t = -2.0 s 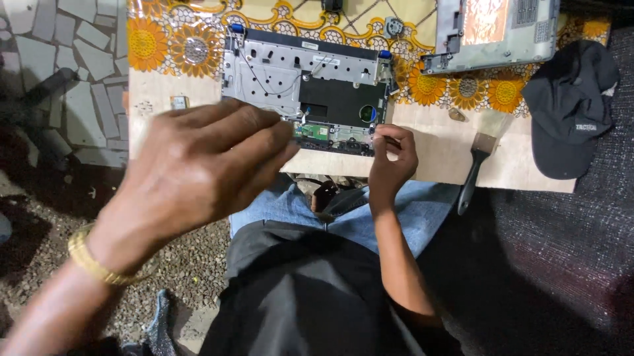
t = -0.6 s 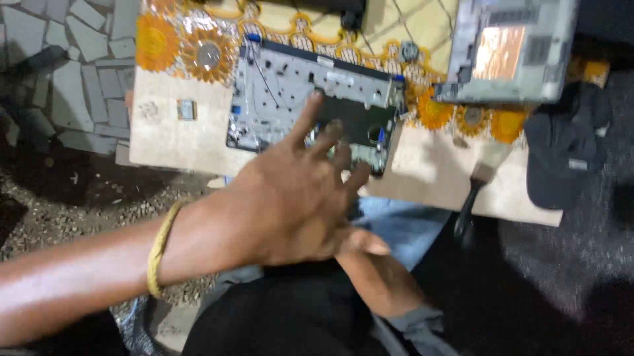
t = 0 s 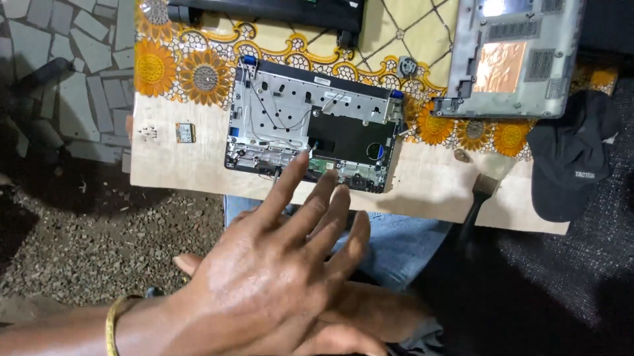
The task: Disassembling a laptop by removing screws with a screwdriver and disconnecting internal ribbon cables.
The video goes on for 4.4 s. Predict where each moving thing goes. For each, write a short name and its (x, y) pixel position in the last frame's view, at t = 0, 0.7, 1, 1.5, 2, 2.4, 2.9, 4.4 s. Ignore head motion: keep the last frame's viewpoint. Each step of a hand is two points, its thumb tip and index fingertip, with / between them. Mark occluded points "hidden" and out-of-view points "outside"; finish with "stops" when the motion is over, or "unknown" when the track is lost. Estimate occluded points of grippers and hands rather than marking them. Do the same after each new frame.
blue and black screwdriver: hidden hidden (304, 207) (300, 196) (310, 200) (295, 190) (280, 189) (350, 187)
left hand: (368, 340)/(356, 218) (323, 230)/(357, 184) (347, 189)/(289, 192) (335, 247)/(317, 148) (332, 213)/(315, 186) (351, 193)/(299, 170) (324, 187)/(274, 171) (401, 194)/(385, 169)
right hand: (301, 142)/(304, 114) (307, 161)/(310, 161) (289, 231)/(309, 153) (293, 214)/(330, 151) (307, 215)/(303, 169) (325, 200)/(326, 143) (309, 165)/(305, 144) (386, 192)/(405, 156)

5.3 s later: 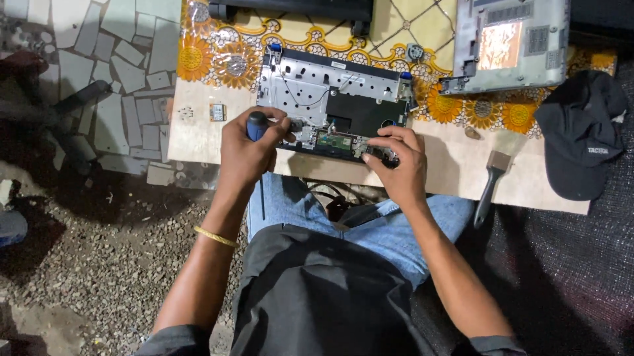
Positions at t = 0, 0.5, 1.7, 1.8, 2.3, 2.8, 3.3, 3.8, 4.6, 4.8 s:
blue and black screwdriver: (257, 128) (261, 131) (275, 143) (275, 144) (277, 150) (278, 148) (280, 150) (281, 149) (269, 146) (256, 148)
small black wired laptop speaker set: (388, 156) (400, 153) (387, 185) (387, 185) (387, 184) (386, 182) (385, 180) (386, 177) (291, 142) (286, 141)
left hand: (284, 124)/(282, 118) (283, 138)/(282, 123) (282, 150)/(284, 137) (282, 150)/(285, 137) (282, 156)/(285, 145) (283, 151)/(285, 141) (284, 151)/(287, 140) (286, 150)/(292, 141) (282, 145)/(281, 135) (272, 147)/(274, 136)
right hand: (366, 153)/(369, 141) (388, 152)/(394, 140) (375, 187)/(381, 174) (375, 186)/(381, 173) (375, 184)/(380, 171) (374, 184)/(380, 171) (373, 182)/(381, 170) (377, 178)/(385, 172) (305, 141)/(296, 133) (297, 144)/(296, 135)

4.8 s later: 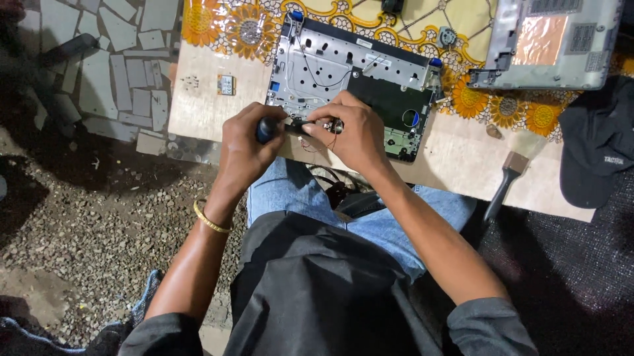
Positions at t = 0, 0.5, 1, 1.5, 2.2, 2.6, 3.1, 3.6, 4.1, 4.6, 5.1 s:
blue and black screwdriver: (266, 130) (265, 136) (275, 139) (284, 135) (265, 126) (268, 129) (268, 120) stops
small black wired laptop speaker set: (305, 127) (306, 125) (306, 126) (310, 122) (304, 117) (302, 117) (304, 114) (313, 123) stops
left hand: (283, 131)/(286, 118) (281, 136)/(286, 124) (291, 138)/(297, 115) (292, 128)/(296, 121) (279, 127)/(285, 111) (283, 131)/(291, 115) (286, 125)/(290, 110) (294, 124)/(288, 114) (293, 125)/(290, 119) (290, 122)/(288, 114) (289, 120)/(288, 113)
right hand: (310, 130)/(310, 120) (311, 120)/(314, 119) (313, 120)/(312, 124) (314, 114)/(311, 115) (316, 115)/(310, 110) (316, 112)/(310, 109) (315, 109)/(311, 104) (304, 125)/(303, 112) stops

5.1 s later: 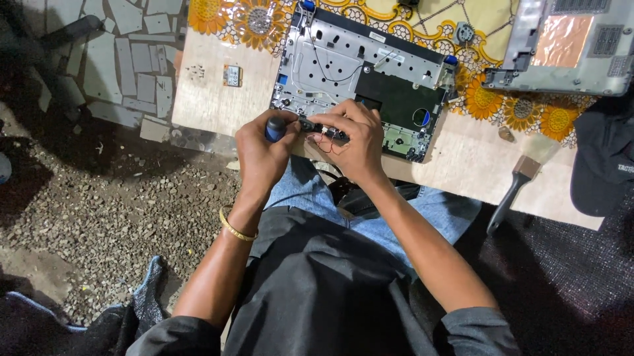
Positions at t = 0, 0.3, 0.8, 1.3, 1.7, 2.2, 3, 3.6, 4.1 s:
blue and black screwdriver: (275, 129) (273, 130) (283, 137) (266, 131) (270, 137) (283, 145) (276, 135) (278, 121) (279, 121)
small black wired laptop speaker set: (319, 129) (318, 129) (311, 122) (315, 114) (311, 114) (312, 113) (315, 115) stops
left hand: (297, 126)/(296, 119) (297, 128)/(295, 121) (303, 137)/(300, 117) (291, 125)/(282, 108) (288, 134)/(288, 119) (298, 144)/(299, 117) (299, 133)/(296, 111) (302, 120)/(298, 111) (300, 123)/(297, 116)
right hand: (312, 134)/(310, 121) (311, 132)/(308, 121) (314, 123)/(318, 101) (319, 106)/(316, 99) (314, 105)/(310, 95) (316, 103)/(312, 95) (321, 107)/(319, 94) (317, 113)/(318, 110) (318, 122)/(317, 113)

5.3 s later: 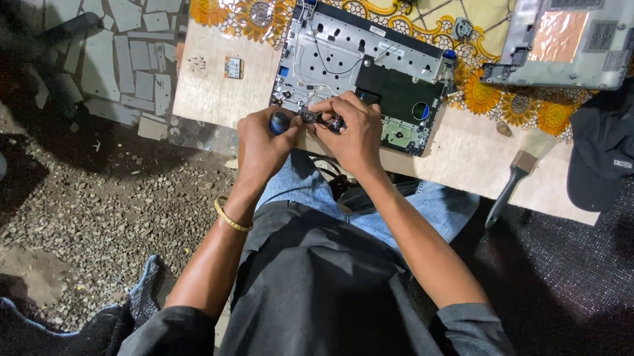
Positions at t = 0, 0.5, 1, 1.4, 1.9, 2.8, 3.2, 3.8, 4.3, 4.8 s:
blue and black screwdriver: (279, 123) (280, 121) (265, 139) (252, 138) (257, 118) (254, 112) (261, 125) (259, 128) (256, 116) (260, 111)
small black wired laptop speaker set: (317, 118) (313, 115) (303, 126) (291, 123) (293, 112) (295, 112) (296, 118) (292, 116) (290, 110) (293, 109)
left hand: (298, 124)/(296, 123) (298, 122)/(297, 122) (291, 131)/(290, 134) (278, 128)/(278, 133) (278, 114)/(279, 117) (274, 116)/(279, 118) (282, 129)/(284, 126) (278, 123)/(277, 126) (276, 112)/(271, 118) (280, 111)/(274, 115)
right hand: (314, 128)/(311, 110) (316, 126)/(313, 109) (329, 127)/(334, 106) (344, 130)/(348, 127) (338, 130)/(343, 128) (310, 123)/(310, 109) (299, 128)/(303, 113) (293, 124)/(297, 108) (301, 122)/(303, 103) (303, 121)/(305, 106)

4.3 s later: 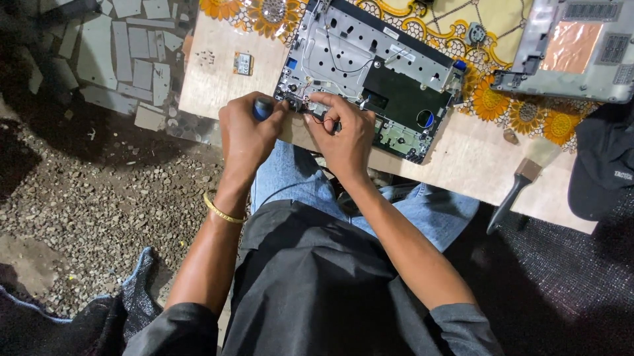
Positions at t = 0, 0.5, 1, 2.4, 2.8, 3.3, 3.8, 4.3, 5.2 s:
blue and black screwdriver: (263, 109) (266, 104) (268, 104) (268, 107) (270, 109) (268, 114) (271, 127) stops
left hand: (283, 106)/(278, 112) (287, 105)/(281, 109) (286, 103)/(279, 107) (289, 105)/(281, 110) (290, 107)/(283, 111) (289, 110)/(287, 111) (278, 128)/(289, 94) stops

